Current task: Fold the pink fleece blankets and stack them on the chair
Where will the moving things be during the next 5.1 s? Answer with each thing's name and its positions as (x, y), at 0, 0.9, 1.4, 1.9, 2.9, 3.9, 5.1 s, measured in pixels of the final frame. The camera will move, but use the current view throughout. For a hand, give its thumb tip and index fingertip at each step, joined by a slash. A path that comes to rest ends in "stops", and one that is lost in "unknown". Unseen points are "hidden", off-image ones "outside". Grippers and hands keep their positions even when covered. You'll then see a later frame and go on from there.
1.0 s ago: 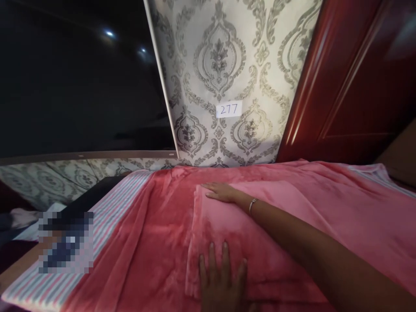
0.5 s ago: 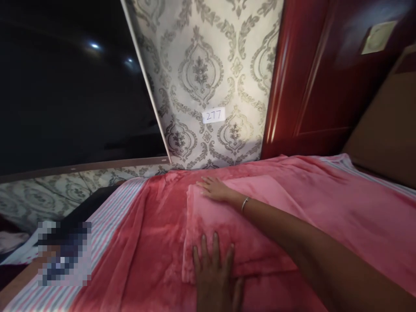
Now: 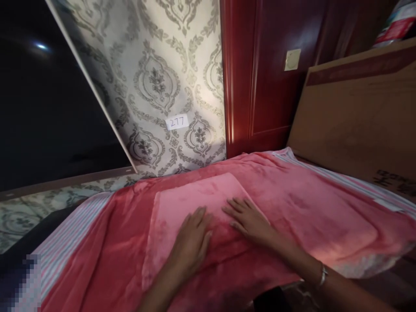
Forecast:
left hand: (207, 232)/(213, 215) (234, 184)/(231, 176) (224, 176)/(223, 172) (212, 200)/(216, 190) (182, 205)/(184, 194) (203, 210)/(205, 203) (247, 235)/(254, 221)
right hand: (229, 222)/(222, 208) (229, 236)/(221, 212) (231, 226)/(223, 210) (204, 237)/(193, 226) (178, 252)/(167, 243) (208, 210)/(201, 210) (218, 175)/(216, 171)

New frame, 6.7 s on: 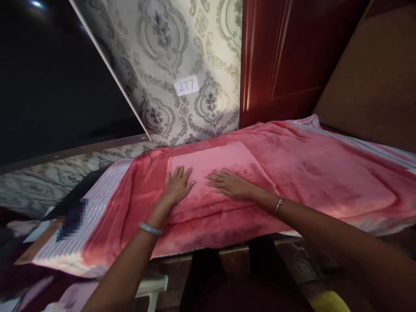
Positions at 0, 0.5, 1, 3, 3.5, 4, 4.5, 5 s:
left hand: (193, 179)/(190, 167) (191, 183)/(189, 171) (171, 189)/(164, 185) (166, 194)/(164, 187) (163, 207)/(158, 197) (197, 224)/(197, 201) (202, 228)/(200, 209) (201, 227)/(199, 207)
right hand: (216, 191)/(205, 185) (253, 177)/(249, 167) (258, 171)/(259, 162) (258, 169)/(254, 161) (269, 187)/(265, 177) (196, 189)/(187, 179) (173, 183)/(168, 173) (173, 179)/(169, 168)

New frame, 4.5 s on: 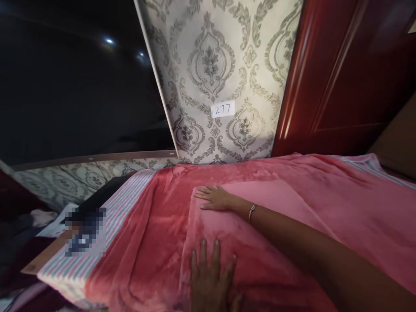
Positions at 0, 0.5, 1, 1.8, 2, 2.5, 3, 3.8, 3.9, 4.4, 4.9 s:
left hand: (231, 282)/(235, 256) (231, 280)/(234, 253) (259, 286)/(265, 252) (278, 292)/(277, 258) (274, 289)/(279, 258) (282, 236)/(288, 225) (289, 195)/(285, 183) (289, 195)/(285, 182) (283, 196)/(281, 185) (261, 205)/(262, 191) (260, 205)/(261, 191)
right hand: (200, 209)/(194, 195) (199, 203)/(194, 189) (235, 211)/(227, 196) (234, 200)/(228, 186) (243, 203)/(237, 189) (294, 268)/(284, 235) (293, 271)/(286, 237) (301, 269)/(290, 239) (299, 270)/(285, 237) (266, 282)/(253, 245) (265, 279)/(253, 245)

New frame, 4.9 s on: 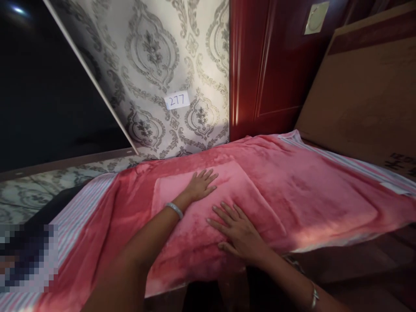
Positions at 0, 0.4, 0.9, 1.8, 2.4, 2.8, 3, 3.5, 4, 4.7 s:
left hand: (216, 188)/(218, 175) (196, 184)/(196, 172) unknown
right hand: (218, 245)/(208, 221) (194, 257)/(183, 230) (196, 266)/(179, 238) (170, 288)/(153, 259) (167, 293)/(153, 262) (239, 229)/(230, 209) (252, 227)/(244, 207) (256, 233)/(254, 206) (276, 234)/(258, 207) (275, 224)/(258, 207)

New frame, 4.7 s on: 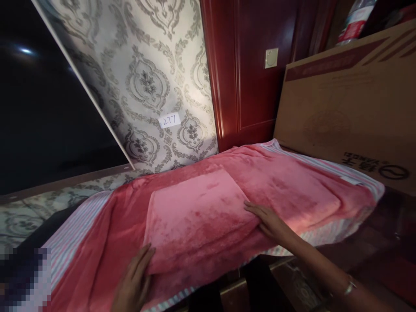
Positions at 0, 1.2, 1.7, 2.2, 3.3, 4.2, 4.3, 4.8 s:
folded pink fleece blanket: (197, 213) (205, 209) (205, 213) (204, 212) (202, 206) stops
left hand: (144, 269)/(153, 249) (157, 179)/(157, 189) (162, 187)/(160, 193) unknown

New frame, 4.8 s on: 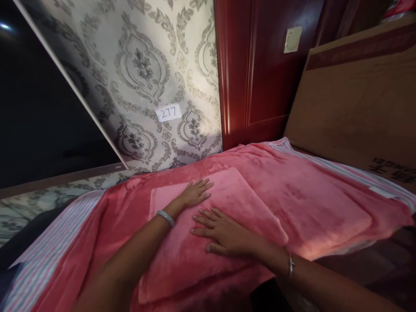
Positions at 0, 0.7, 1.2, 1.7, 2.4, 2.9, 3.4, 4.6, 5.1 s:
left hand: (210, 194)/(213, 184) (211, 197)/(213, 185) (178, 201)/(181, 190) (180, 202)/(181, 191) (234, 234)/(240, 213) (251, 251)/(260, 225) (251, 249)/(259, 224) (252, 274)/(260, 247) (231, 292)/(234, 251)
right hand: (203, 252)/(190, 231) (204, 253)/(192, 234) (164, 283)/(149, 259) (167, 281)/(150, 259) (222, 183)/(214, 179) (220, 184)/(215, 178) (221, 182)/(217, 177) (208, 190)/(202, 183) (191, 205)/(184, 195)

